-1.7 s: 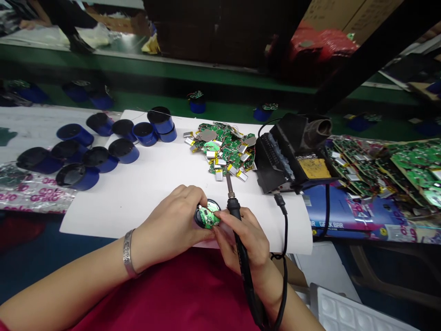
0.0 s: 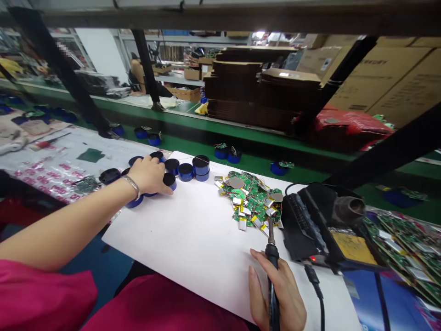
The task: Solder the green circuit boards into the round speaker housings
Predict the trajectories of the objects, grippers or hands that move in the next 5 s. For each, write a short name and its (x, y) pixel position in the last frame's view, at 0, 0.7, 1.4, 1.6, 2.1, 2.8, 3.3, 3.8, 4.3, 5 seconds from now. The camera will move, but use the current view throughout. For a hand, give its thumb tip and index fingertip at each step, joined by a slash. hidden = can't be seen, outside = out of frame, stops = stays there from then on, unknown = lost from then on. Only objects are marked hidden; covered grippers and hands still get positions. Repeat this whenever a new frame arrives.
black soldering iron: (273, 274) (292, 299) (305, 293) (290, 278) (269, 267) (260, 271) (265, 270) (265, 268) (264, 268) (268, 271)
round blue speaker housing: (168, 182) (223, 245) stops
green circuit board: hidden (251, 204) (259, 214) (258, 229) (239, 231) (226, 245) (228, 243) (227, 245) stops
left hand: (174, 188)/(164, 172) (249, 209)/(243, 204) (249, 206)/(247, 209) (246, 221)/(244, 226) (222, 257)/(223, 263) (227, 246)/(232, 251) (227, 250)/(232, 253) (228, 247)/(229, 255) (229, 246)/(230, 253) (229, 242)/(228, 249)
right hand: (254, 268)/(260, 257) (270, 287)/(272, 274) (270, 255)/(287, 241) (261, 249)/(275, 233) (245, 247)/(252, 231) (237, 256)/(242, 241) (242, 254)/(245, 239) (242, 253)/(248, 237) (241, 251)/(246, 237) (244, 256)/(250, 241)

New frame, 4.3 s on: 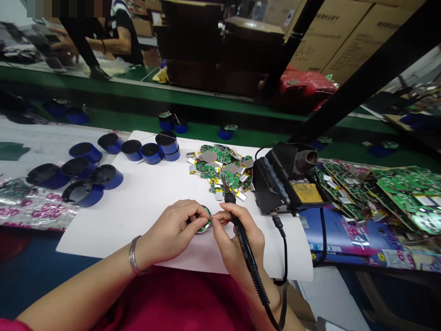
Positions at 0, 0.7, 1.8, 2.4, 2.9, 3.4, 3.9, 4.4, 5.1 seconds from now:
black soldering iron: (239, 229) (242, 230) (259, 274) (239, 282) (228, 283) (246, 286) (222, 245) (219, 249) (258, 240)
left hand: (206, 219)/(208, 224) (205, 215)/(205, 222) (197, 225)/(199, 232) (197, 226)/(199, 234) (197, 225)/(199, 234) (196, 226)/(198, 234) (197, 227)/(198, 233) (190, 227)/(194, 234) (189, 229)/(192, 236)
right hand: (218, 220)/(221, 206) (221, 223)/(224, 209) (249, 266)/(248, 258) (230, 268)/(231, 274) (219, 269)/(219, 283) (234, 272)/(228, 275) (212, 234)/(202, 223) (207, 238)/(202, 225) (238, 228)/(242, 228)

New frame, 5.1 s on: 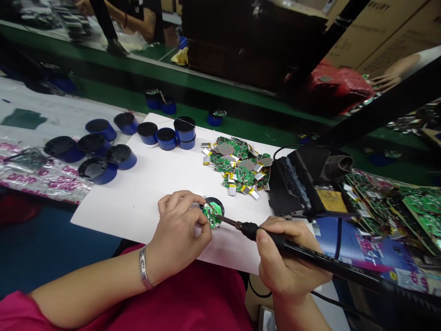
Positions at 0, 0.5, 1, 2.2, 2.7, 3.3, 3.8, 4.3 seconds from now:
black soldering iron: (283, 244) (279, 244) (276, 238) (245, 243) (254, 233) (253, 230) (251, 228) (261, 231)
round blue speaker housing: (214, 211) (213, 211) (214, 211) (212, 212) (233, 144) (224, 125) (216, 107) (216, 107)
green circuit board: (212, 214) (213, 214) (212, 214) (214, 215) (236, 144) (226, 122) (217, 101) (217, 101)
round blue speaker housing: (97, 170) (97, 170) (97, 170) (97, 170) (97, 170) (97, 170) (97, 170) (135, 197)
left hand: (202, 221)/(205, 228) (203, 220)/(205, 228) (203, 221)/(204, 230) (211, 227)/(210, 215) (226, 156)/(227, 147) (242, 114)/(238, 103) (133, 144)/(118, 127) (144, 202)/(138, 177)
right hand: (260, 228)/(265, 229) (253, 232)/(262, 235) (248, 224)/(256, 233) (230, 226)/(227, 218) (242, 220)/(246, 210) (242, 219)/(243, 209) (240, 218)/(240, 206) (247, 225)/(249, 213)

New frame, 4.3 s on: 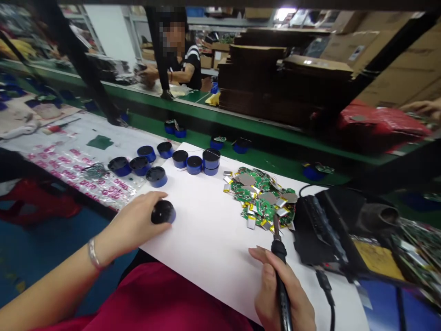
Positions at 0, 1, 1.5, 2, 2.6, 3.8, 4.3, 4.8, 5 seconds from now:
black soldering iron: (282, 278) (333, 326) (301, 288) (298, 280) (286, 269) (248, 280) (271, 277) (273, 274) (277, 274)
round blue speaker housing: (163, 213) (222, 244) (222, 244) (222, 244) (222, 244) (224, 246) stops
green circuit board: hidden (261, 206) (240, 221) (250, 234) (240, 235) (227, 242) stops
left hand: (169, 219)/(167, 196) (263, 209)/(263, 209) (257, 216)/(258, 229) (263, 235)/(253, 224) (253, 230)/(242, 221) (227, 248)/(232, 249) (232, 245)/(237, 249) (233, 248)/(236, 255) (234, 245)/(238, 251)
right hand: (266, 266)/(269, 253) (299, 289)/(310, 276) (272, 254)/(284, 241) (263, 249)/(281, 234) (256, 243)/(264, 231) (234, 258)/(236, 247) (243, 256)/(256, 243) (245, 253)/(256, 238) (246, 254)/(258, 237)

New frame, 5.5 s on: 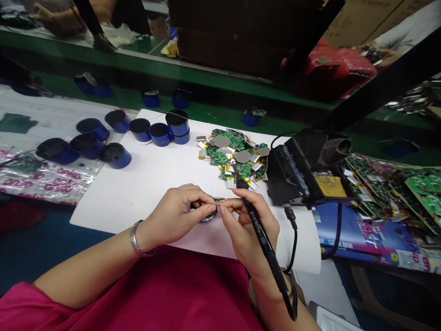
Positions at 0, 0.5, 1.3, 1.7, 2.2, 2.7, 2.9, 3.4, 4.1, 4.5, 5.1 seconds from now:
black soldering iron: (254, 219) (253, 220) (289, 246) (265, 273) (260, 267) (255, 269) (253, 270) (254, 274) (258, 234) (230, 229) (233, 247)
left hand: (213, 206)/(218, 209) (214, 205)/(215, 210) (205, 210)/(207, 216) (205, 211)/(207, 216) (205, 209)/(207, 215) (205, 208)/(207, 215) (205, 208)/(207, 216) (205, 208)/(208, 216) (206, 208)/(208, 215) (206, 209)/(207, 215) (200, 216)/(203, 222)
right hand: (223, 208)/(233, 191) (222, 211)/(233, 193) (276, 236)/(278, 222) (252, 263)/(257, 259) (247, 255)/(251, 256) (242, 257)/(245, 257) (240, 259)/(243, 260) (245, 262)/(247, 264) (239, 224)/(240, 208) (218, 217)/(212, 204) (218, 232)/(218, 222)

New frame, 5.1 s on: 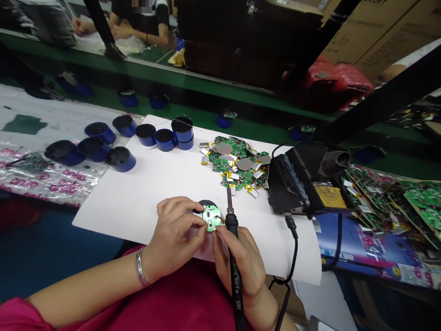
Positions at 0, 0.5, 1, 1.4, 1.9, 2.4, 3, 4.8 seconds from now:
black soldering iron: (234, 255) (292, 246) (279, 248) (274, 249) (276, 251) (255, 246) (243, 248) (256, 223)
round blue speaker housing: (208, 213) (209, 214) (209, 214) (209, 214) (208, 214) (208, 214) (207, 216) (210, 110)
green circuit board: (212, 218) (211, 219) (211, 219) (211, 219) (211, 218) (212, 218) (212, 218) (212, 103)
left hand: (202, 222)/(205, 228) (201, 223)/(205, 230) (200, 224)/(204, 231) (202, 222)/(205, 231) (201, 222)/(204, 232) (201, 222)/(203, 231) (211, 231)/(207, 224) (127, 168)/(116, 143)
right hand: (220, 239)/(220, 229) (268, 229)/(272, 228) (252, 236)/(265, 241) (249, 240)/(263, 244) (251, 241)/(263, 248) (237, 230)/(235, 215) (229, 231)/(227, 219) (242, 219)/(245, 204)

